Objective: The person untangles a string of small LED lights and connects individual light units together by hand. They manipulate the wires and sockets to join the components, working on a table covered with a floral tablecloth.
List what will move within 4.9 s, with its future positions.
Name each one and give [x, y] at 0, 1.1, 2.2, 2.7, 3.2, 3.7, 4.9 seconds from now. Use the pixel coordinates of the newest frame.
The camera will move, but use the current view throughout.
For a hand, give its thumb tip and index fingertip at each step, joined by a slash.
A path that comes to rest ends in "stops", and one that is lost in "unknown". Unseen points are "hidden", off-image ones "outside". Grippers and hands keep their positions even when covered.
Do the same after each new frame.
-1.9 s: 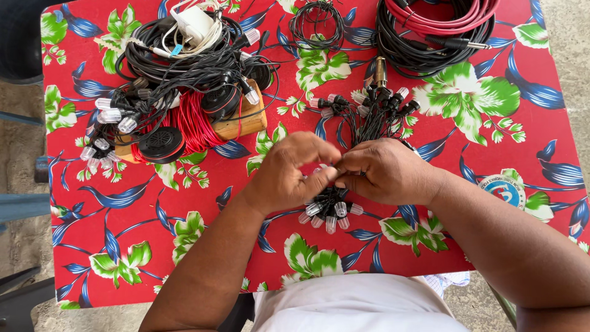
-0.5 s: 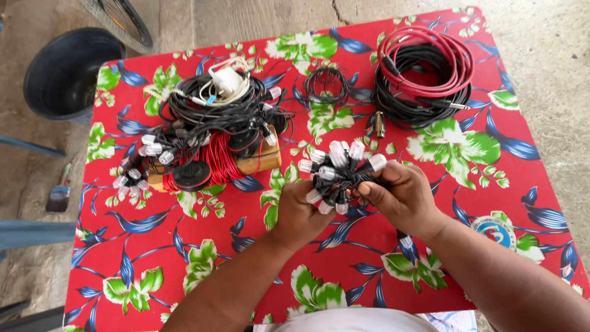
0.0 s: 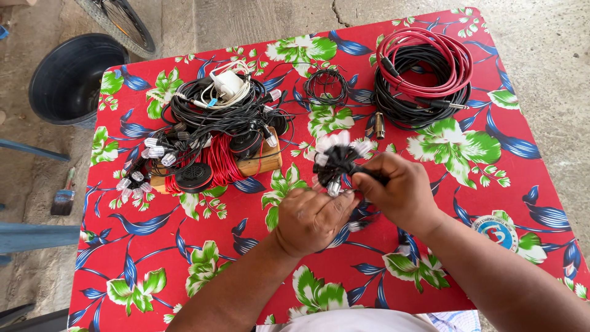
large bundle of black LED string lights: [355, 175] [366, 187] stops
left hand: [355, 203]/[350, 194] [343, 203]/[339, 190] [330, 191]/[326, 186] [325, 186]/[323, 185] [329, 190]/[325, 190] stops
right hand: [357, 177]/[366, 175] [348, 201]/[351, 190] [346, 194]/[346, 189] [340, 198]/[342, 193] [340, 194]/[343, 192] stops

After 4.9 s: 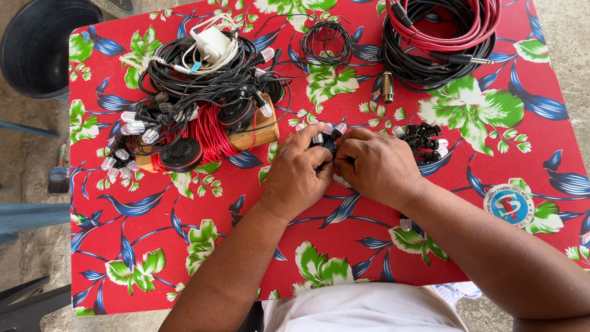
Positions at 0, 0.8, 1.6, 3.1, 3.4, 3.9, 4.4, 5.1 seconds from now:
large bundle of black LED string lights: [369, 157] [368, 156] [367, 157] [366, 157] [365, 158] [367, 158] [386, 127] [330, 154]
left hand: [329, 163]/[326, 159] [325, 161]/[329, 148] [324, 163]/[323, 155] [326, 155]/[322, 154] [326, 154]/[321, 153] [333, 158]/[330, 153] [314, 148]/[303, 143] [333, 152]/[330, 145]
right hand: [339, 164]/[343, 162] [345, 156]/[342, 145] [336, 169]/[342, 151] [353, 171]/[356, 152] [354, 170]/[358, 159] [351, 174]/[353, 145] [370, 137]/[383, 117] [342, 187]/[338, 145]

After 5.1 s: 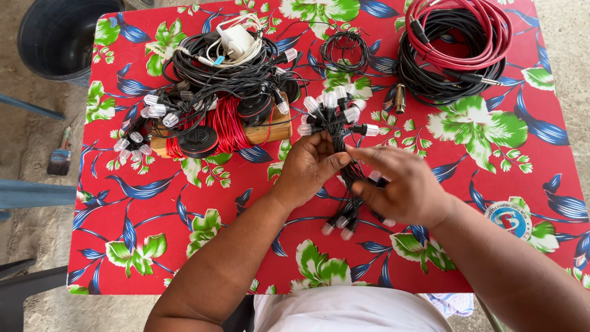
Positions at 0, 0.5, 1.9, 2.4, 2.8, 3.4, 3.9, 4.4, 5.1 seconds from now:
large bundle of black LED string lights: [343, 157] [348, 170] [351, 176] [346, 177] [345, 163] [352, 152] [470, 78] [460, 28] [446, 35]
left hand: [347, 155]/[343, 148] [350, 155]/[357, 150] [360, 165]/[354, 146] [356, 166]/[357, 147] [348, 150]/[350, 133] [340, 145]/[350, 120] [354, 156]/[356, 130] [365, 168]/[367, 145] [371, 164]/[372, 150]
right hand: [354, 189]/[354, 148] [370, 161]/[387, 140] [375, 149]/[376, 148] [378, 147]/[382, 147] [381, 147]/[399, 138] [350, 181]/[358, 137] [483, 89]/[483, 66] [476, 37]/[487, 19] [210, 100]/[194, 90]

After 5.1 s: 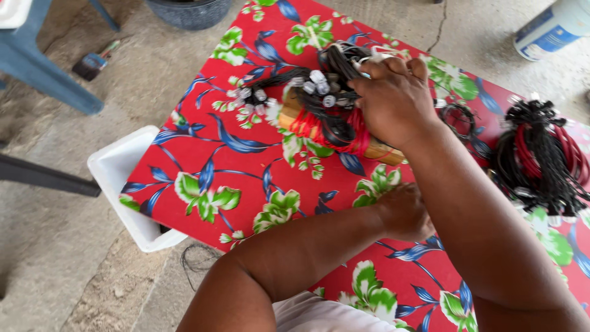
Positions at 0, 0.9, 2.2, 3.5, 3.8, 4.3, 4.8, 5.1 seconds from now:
small bundle of black LED string lights: [360, 92] [493, 212] [442, 237] [444, 241] [443, 240] [448, 241] [447, 240] [438, 244]
left hand: [437, 221]/[439, 210] [432, 199]/[439, 187] [437, 212]/[442, 164] [442, 214]/[448, 177] [442, 209]/[453, 180] [448, 208]/[463, 186] [444, 212]/[457, 186] [451, 222]/[452, 206]
right hand: [358, 99]/[350, 82] [501, 198]/[491, 194] [454, 210]/[444, 218] [452, 216]/[457, 204] [446, 219]/[455, 206] [448, 220]/[457, 209] [449, 221]/[460, 211] [464, 221]/[463, 204]

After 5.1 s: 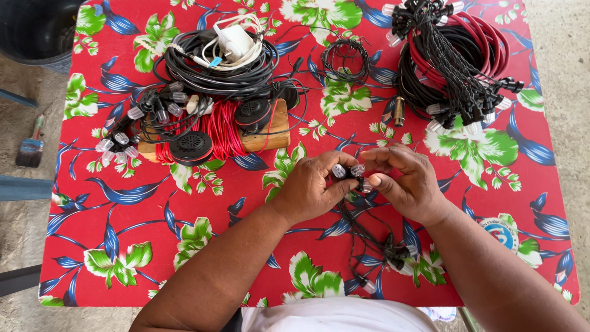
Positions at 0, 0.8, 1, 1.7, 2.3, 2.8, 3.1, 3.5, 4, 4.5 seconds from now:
small bundle of black LED string lights: [352, 212] [345, 214] [344, 214] [332, 219] [332, 220] [331, 219] [327, 221] [324, 222] stops
left hand: [356, 184]/[353, 166] [350, 179]/[343, 146] [353, 180]/[344, 140] [348, 185]/[345, 134] [347, 187]/[347, 136] [348, 185]/[345, 140] [356, 192]/[351, 154] [357, 190]/[352, 161] [352, 182]/[347, 162] [347, 180]/[343, 155]
right hand: [368, 178]/[367, 157] [366, 181]/[368, 171] [364, 181]/[369, 168] [369, 168]/[377, 174] [367, 168]/[378, 179] [366, 169]/[374, 172] [361, 176]/[362, 159] [363, 186]/[362, 170] [364, 181]/[363, 167] [360, 180]/[361, 165]

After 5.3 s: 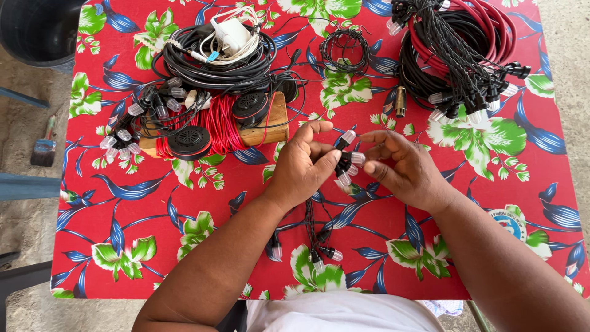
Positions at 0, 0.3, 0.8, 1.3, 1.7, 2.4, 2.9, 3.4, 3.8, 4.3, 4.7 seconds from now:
small clear bulb cap: [358, 159] [357, 157] [358, 153] [361, 160] [362, 161] [363, 165] [363, 166] [374, 210] [392, 265] [370, 263] [356, 230]
left hand: [336, 154]/[330, 126] [335, 153]/[330, 125] [337, 157]/[330, 129] [341, 159]/[336, 134] [343, 165]/[339, 136] [350, 170]/[343, 145] [350, 169]/[342, 143] [350, 169]/[344, 145] [339, 161]/[336, 139] [342, 171]/[344, 149] [342, 174]/[343, 151]
right hand: [365, 168]/[362, 140] [360, 178]/[359, 146] [359, 174]/[362, 148] [363, 166]/[367, 156] [364, 163]/[369, 158] [361, 172]/[363, 159] [362, 176]/[366, 156] [368, 168]/[368, 159] [399, 268]/[383, 205] [370, 273]/[360, 254] [364, 234]/[360, 230]

